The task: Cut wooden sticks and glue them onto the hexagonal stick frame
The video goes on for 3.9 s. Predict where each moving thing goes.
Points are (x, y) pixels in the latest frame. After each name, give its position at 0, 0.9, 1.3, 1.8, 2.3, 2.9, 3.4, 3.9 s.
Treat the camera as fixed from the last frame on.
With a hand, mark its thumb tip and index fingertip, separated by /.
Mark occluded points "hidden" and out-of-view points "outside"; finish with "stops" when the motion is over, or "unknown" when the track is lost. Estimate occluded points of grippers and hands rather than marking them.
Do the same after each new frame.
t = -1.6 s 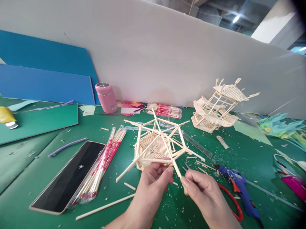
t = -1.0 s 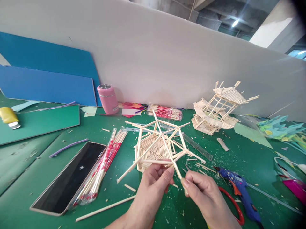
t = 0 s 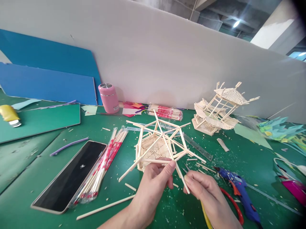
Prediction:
left hand: (176, 160)/(177, 172) (179, 158)/(176, 172) (179, 157)/(177, 172) (176, 169)/(177, 164) (177, 164)/(179, 166) (177, 165)/(179, 167) stops
right hand: (186, 176)/(190, 196) (179, 164)/(178, 178) (178, 165)/(177, 176) (177, 161)/(167, 164) (174, 161)/(164, 163) (174, 158)/(165, 162) (174, 159)/(166, 162) (173, 159)/(165, 160)

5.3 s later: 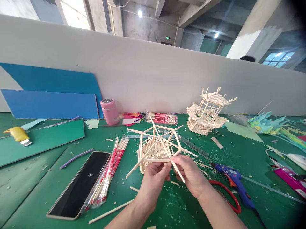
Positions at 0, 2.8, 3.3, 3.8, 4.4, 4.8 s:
right hand: (171, 157)/(177, 165) (167, 206)/(164, 203) unknown

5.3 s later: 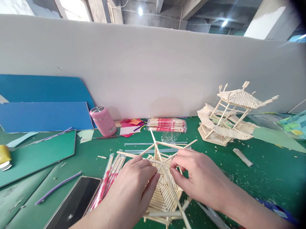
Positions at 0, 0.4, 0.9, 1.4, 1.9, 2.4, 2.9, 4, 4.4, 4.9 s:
left hand: (157, 173)/(160, 183) (158, 172)/(159, 184) (152, 160)/(155, 166) (157, 160)/(154, 170) (156, 161)/(154, 171) (157, 165)/(152, 178) (159, 168)/(154, 183) (155, 170)/(159, 173) (155, 170)/(161, 172) (155, 171)/(162, 171)
right hand: (176, 168)/(177, 177) (176, 168)/(176, 177) (177, 158)/(168, 159) (170, 159)/(170, 165) (169, 158)/(172, 165) (170, 159)/(169, 163) (177, 161)/(171, 162) (171, 181)/(176, 193) (173, 179)/(176, 192) (172, 178)/(175, 190)

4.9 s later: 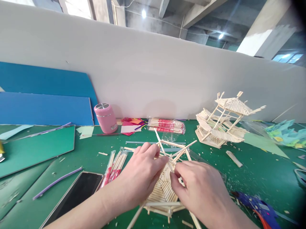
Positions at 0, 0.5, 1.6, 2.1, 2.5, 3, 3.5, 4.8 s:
left hand: (162, 165)/(167, 166) (154, 162)/(161, 166) (156, 162)/(162, 167) (135, 165)/(143, 157) outside outside outside unknown
right hand: (177, 172)/(180, 182) (185, 171)/(190, 182) (180, 164)/(178, 171) (213, 164)/(208, 155) outside outside outside outside/(206, 225)

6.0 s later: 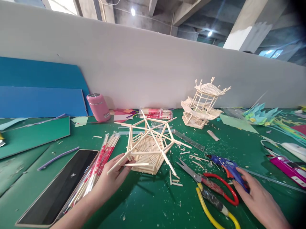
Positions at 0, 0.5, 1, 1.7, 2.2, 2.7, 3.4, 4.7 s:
long wooden stick: (130, 165) (130, 167) (132, 166) (133, 168) (134, 168) (133, 169) (136, 171) (141, 206)
blue hot glue gun: (230, 169) (227, 146) (227, 149) stops
scissors with red and yellow handles: (209, 190) (209, 190) (208, 188) (202, 181) (202, 181) (201, 170) (204, 163) (204, 163)
left hand: (131, 164)/(135, 166) (131, 166)/(134, 169) (133, 167)/(135, 169) (132, 168)/(134, 169) (131, 168)/(134, 169) (131, 168)/(135, 169) (129, 170)/(134, 169) (146, 194)/(149, 202)
right hand: (234, 178)/(235, 169) (231, 148)/(232, 145) (219, 194)/(216, 186) (190, 153)/(187, 155) (206, 157)/(203, 153) (212, 181)/(208, 167) (156, 168)/(153, 165) (158, 180)/(151, 185)

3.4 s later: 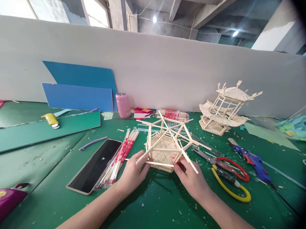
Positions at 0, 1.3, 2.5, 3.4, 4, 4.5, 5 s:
hexagonal wooden stick frame: (165, 146) (165, 141) stops
long wooden stick: (154, 163) (162, 193) (169, 183) (170, 180) (174, 181) stops
left hand: (149, 161)/(153, 161) (168, 182)/(170, 190) (169, 167)/(176, 180) (172, 156)/(176, 171) (174, 155)/(179, 168) (171, 145)/(175, 150) (171, 143)/(174, 149)
right hand: (174, 163)/(171, 161) (177, 174)/(170, 177) (169, 151)/(164, 156) (173, 153)/(172, 160) (172, 175)/(172, 197) stops

